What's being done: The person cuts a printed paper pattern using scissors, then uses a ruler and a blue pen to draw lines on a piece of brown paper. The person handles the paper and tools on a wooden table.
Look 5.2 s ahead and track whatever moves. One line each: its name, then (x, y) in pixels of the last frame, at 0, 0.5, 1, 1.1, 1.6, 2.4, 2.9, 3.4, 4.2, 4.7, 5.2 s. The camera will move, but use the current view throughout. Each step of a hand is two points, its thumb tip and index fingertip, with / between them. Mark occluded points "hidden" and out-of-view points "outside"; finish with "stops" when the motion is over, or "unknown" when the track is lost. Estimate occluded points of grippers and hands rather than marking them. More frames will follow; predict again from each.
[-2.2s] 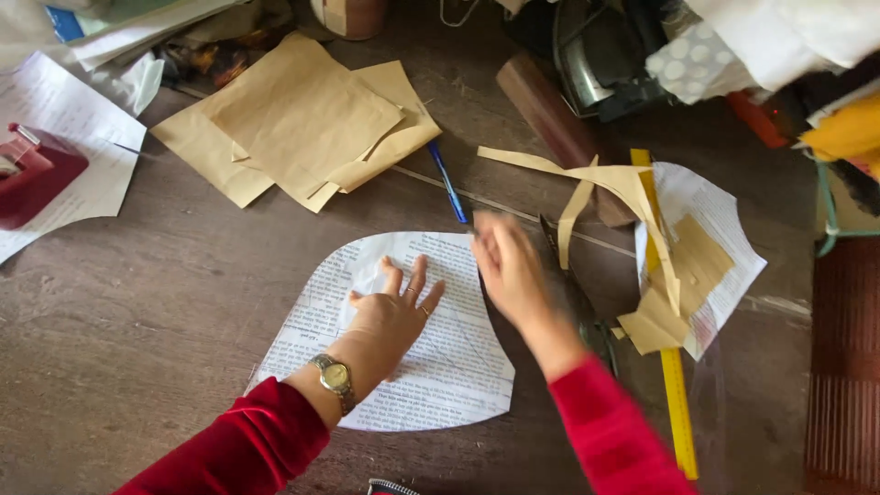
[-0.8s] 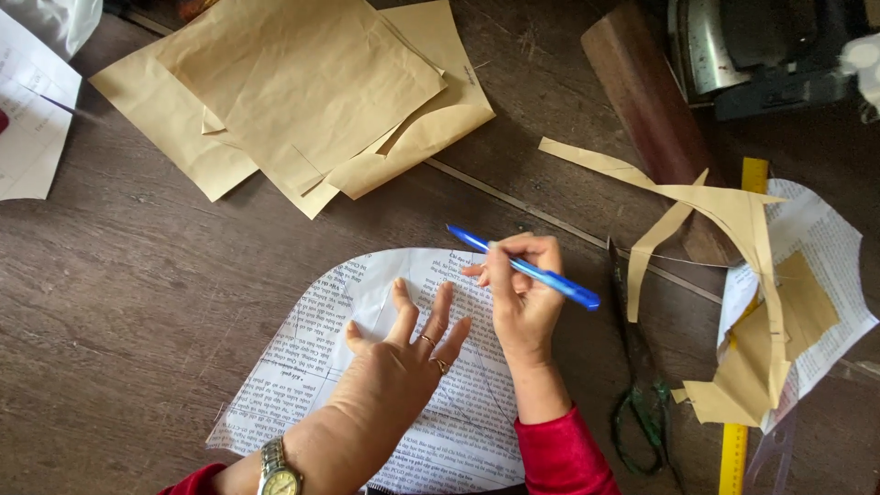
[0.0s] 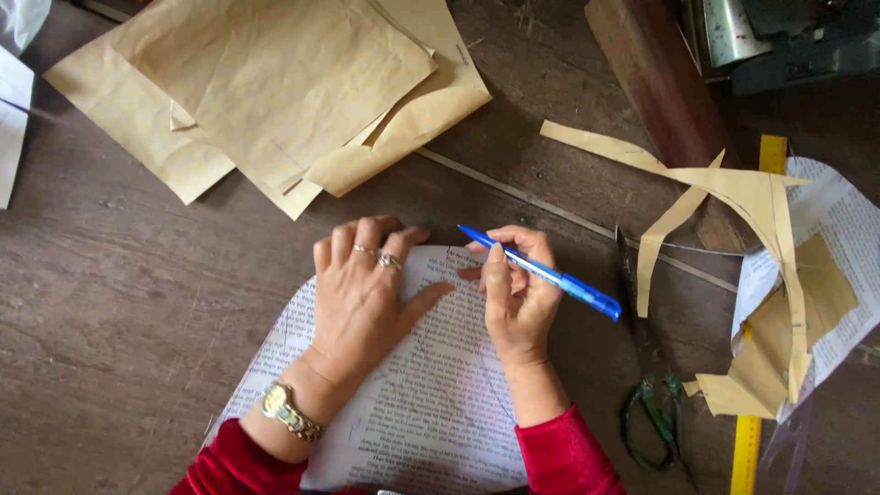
blue ballpoint pen: (540, 271) (547, 274) (544, 269) (544, 268) (538, 259) (535, 254) (542, 261) (563, 277) (554, 267) (549, 262) (543, 257)
left hand: (455, 287)/(422, 232) (436, 290)/(416, 254) (426, 275)/(429, 248) (427, 274)/(428, 250) (424, 268)/(427, 256) (423, 269)/(427, 260) (426, 272)/(422, 271) (426, 278)/(414, 279) (417, 262)/(417, 256) (423, 270)/(418, 268) (423, 271)/(429, 257)
right hand: (496, 250)/(493, 241) (504, 253)/(497, 249) (502, 248)/(494, 247) (503, 249)/(494, 247) (493, 246)/(486, 249) (491, 242)/(486, 250) (494, 245)/(488, 249) (529, 249)/(523, 236) (513, 244)/(504, 238) (502, 246)/(492, 246) (499, 242)/(491, 242)

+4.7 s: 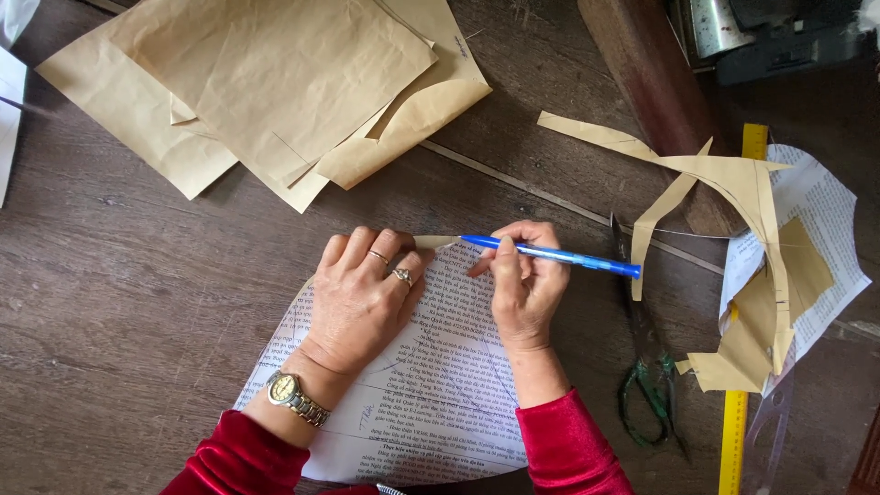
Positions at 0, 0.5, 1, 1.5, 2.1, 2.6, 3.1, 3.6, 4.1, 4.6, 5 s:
blue ballpoint pen: (550, 254) (544, 250) (543, 252) (560, 258) (543, 256) (540, 253) (541, 251) (618, 245) (562, 246) (544, 265) (544, 264)
left hand: (425, 267)/(420, 264) (425, 267)/(431, 253) (425, 267)/(437, 248) (429, 273)/(429, 266) (426, 260)/(433, 251) (427, 261)/(435, 251) (428, 261)/(436, 251) (426, 273)/(419, 271) (426, 277)/(415, 291) (412, 284)/(411, 297) (410, 285)/(413, 299)
right hand: (503, 240)/(492, 240) (499, 236)/(490, 237) (497, 238)/(490, 239) (512, 241)/(502, 240) (497, 240)/(490, 243) (497, 239)/(491, 243) (494, 237)/(489, 243) (569, 224)/(563, 216) (523, 243)/(511, 241) (502, 253)/(495, 247) (501, 252)/(496, 246)

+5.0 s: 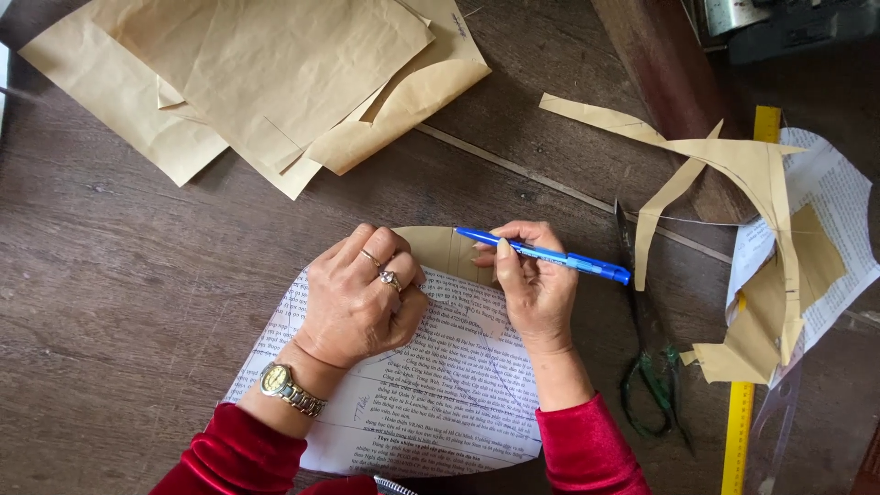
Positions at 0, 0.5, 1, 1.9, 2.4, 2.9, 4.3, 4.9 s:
blue ballpoint pen: (543, 254) (541, 252) (529, 311) (537, 302) (517, 307) (522, 304) (709, 408) (762, 392)
large printed paper pattern: (399, 374) (268, 375) (59, 373) (42, 376) stops
curved brown paper pattern piece: (440, 250) (440, 250) (440, 250) (359, 462) (356, 461) (358, 453) (399, 448) (411, 446)
yellow ruler: (747, 309) (747, 309) (747, 309) (747, 309) (747, 309) (747, 309) (747, 309) (738, 334)
left hand: (404, 276)/(407, 290) (207, 246)/(220, 245) (150, 192)/(184, 174) (403, 403)/(424, 368) (405, 403)/(423, 369) (404, 400)/(422, 367) (443, 387)/(456, 333) (441, 382)/(459, 336)
right hand: (499, 242)/(494, 236) (503, 245)/(497, 242) (493, 303)/(486, 298) (492, 297)/(490, 296) (473, 305)/(472, 304) (478, 302)/(476, 301) (703, 379)/(692, 357) (722, 393)/(770, 375)

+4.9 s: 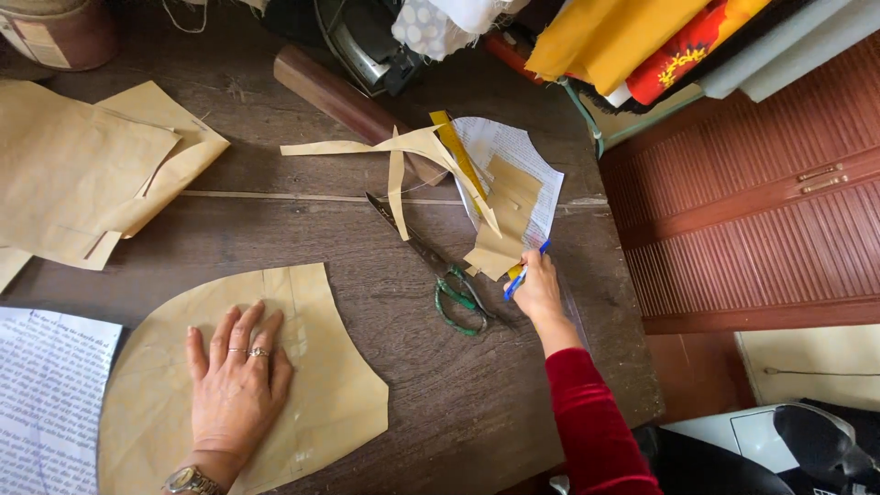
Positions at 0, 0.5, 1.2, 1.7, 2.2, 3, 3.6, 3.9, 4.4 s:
blue ballpoint pen: (525, 272) (610, 285) (534, 330) (416, 336) (388, 442) (376, 383) (384, 313) (377, 305) (384, 307)
curved brown paper pattern piece: (247, 385) (245, 389) (245, 387) (253, 372) (240, 404) stops
yellow ruler: (503, 247) (561, 248) (411, 260) (334, 248) outside outside outside outside outside
left hand: (279, 355)/(277, 315) (280, 355)/(279, 316) (264, 396)/(266, 350) (257, 369)/(252, 325) outside outside outside/(299, 481) outside/(293, 476) outside/(294, 476)
right hand: (508, 287)/(523, 260) (598, 296)/(592, 277) (501, 348)/(510, 306) (374, 344)/(395, 308) (361, 461)/(359, 435) (356, 383)/(343, 380) (360, 326)/(345, 319) (352, 324)/(343, 324) (357, 326)/(351, 326)

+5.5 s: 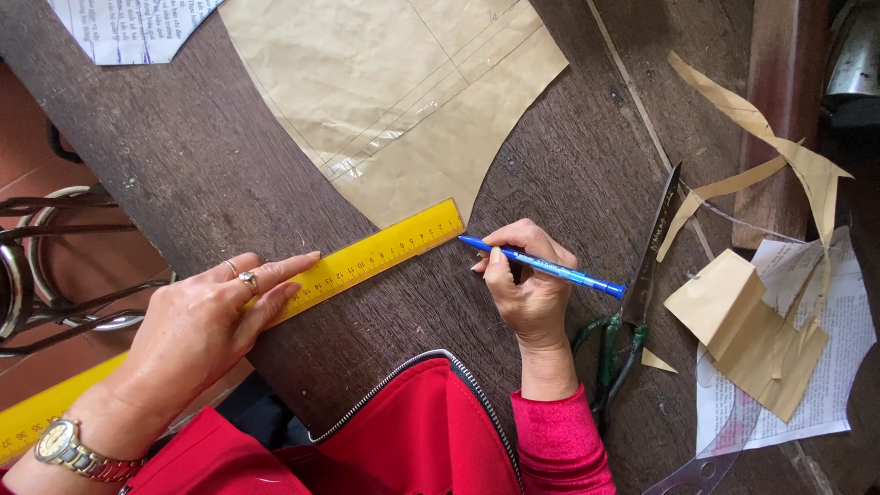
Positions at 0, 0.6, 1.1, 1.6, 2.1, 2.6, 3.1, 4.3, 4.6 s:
blue ballpoint pen: (542, 265) (540, 266) (541, 266) (528, 267) (525, 272) (520, 271) (521, 271) (513, 275) (512, 274)
right hand: (496, 246)/(488, 246) (493, 247)/(484, 246) (494, 247)/(485, 248) (483, 252)/(475, 252) (477, 254)/(469, 256) (475, 255)/(464, 255) (474, 256)/(464, 255) (469, 259)/(457, 259) (467, 259)/(456, 258)

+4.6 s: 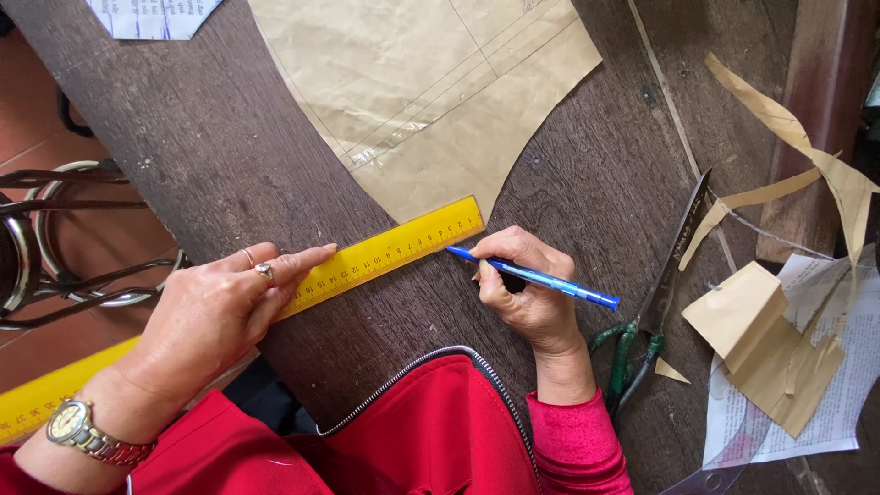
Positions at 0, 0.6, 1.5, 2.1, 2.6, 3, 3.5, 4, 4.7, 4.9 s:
blue ballpoint pen: (532, 276) (606, 251) (524, 326) (493, 358) (559, 396) (567, 396) (557, 399) (438, 96) (595, 90) (586, 71)
curved brown paper pattern piece: (424, 85) (424, 85) (424, 85) (415, 41) (407, 88) (399, 106) (406, 96) (401, 90) (409, 93) (409, 93)
yellow ruler: (245, 315) (245, 241) (245, 61) (503, 135) (597, 260) (600, 269) (548, 218) hidden outside outside
right hand: (486, 259)/(475, 257) (578, 218)/(567, 201) (474, 306)/(500, 268) (466, 313)/(513, 305) (542, 352)/(585, 366) (549, 351)/(593, 366) (518, 343)/(570, 346) (417, 62)/(441, 39) (587, 41)/(578, 27) (579, 27)/(576, 23)

